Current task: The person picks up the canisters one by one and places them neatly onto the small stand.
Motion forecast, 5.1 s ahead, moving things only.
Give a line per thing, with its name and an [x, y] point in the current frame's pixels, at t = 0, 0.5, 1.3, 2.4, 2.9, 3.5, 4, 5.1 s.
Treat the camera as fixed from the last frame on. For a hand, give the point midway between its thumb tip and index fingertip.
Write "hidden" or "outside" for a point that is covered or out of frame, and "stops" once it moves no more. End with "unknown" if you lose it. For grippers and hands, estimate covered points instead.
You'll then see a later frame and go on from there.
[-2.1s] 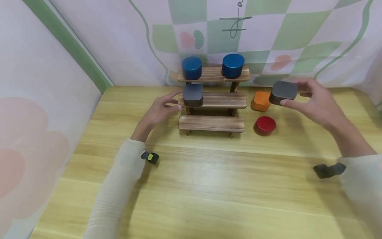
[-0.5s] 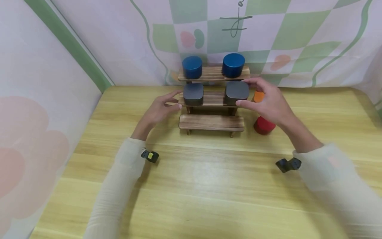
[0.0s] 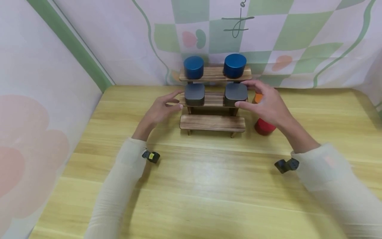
left hand: [191, 97] [191, 97] [189, 98] [193, 117] [193, 121] stops
right hand: [246, 94] [247, 94] [258, 99] [285, 121] [298, 118] [290, 120] [279, 126] [275, 126]

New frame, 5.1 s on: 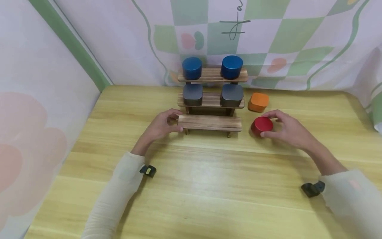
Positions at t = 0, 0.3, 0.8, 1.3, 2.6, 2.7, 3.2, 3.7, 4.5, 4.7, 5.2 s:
red round canister: [262, 126] [259, 124] [248, 125] [229, 125] [196, 121] stops
right hand: [270, 126] [268, 124] [256, 124] [236, 123] [201, 120] [201, 119] [199, 117] [201, 118] [212, 124] [216, 125] [238, 130]

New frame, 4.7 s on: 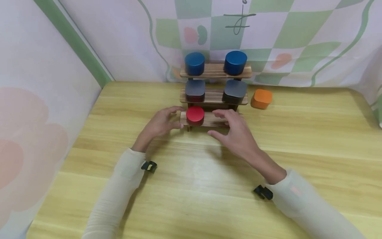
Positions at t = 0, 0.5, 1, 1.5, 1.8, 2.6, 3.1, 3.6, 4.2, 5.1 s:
orange square canister: [261, 99] [261, 99] [261, 99] [261, 99] [261, 99] [261, 99] [261, 99] [261, 99] [263, 102] [254, 116]
right hand: [219, 122] [241, 127] [269, 110] [290, 104] [293, 103] [275, 100] [270, 97] [269, 97] [268, 100] [260, 115]

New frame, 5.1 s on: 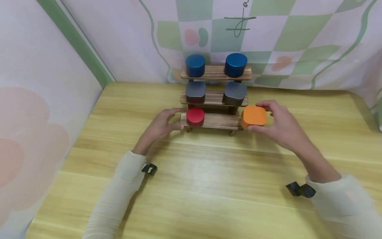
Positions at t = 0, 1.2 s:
orange square canister: [254, 118] [233, 119]
right hand: [260, 117] [242, 119]

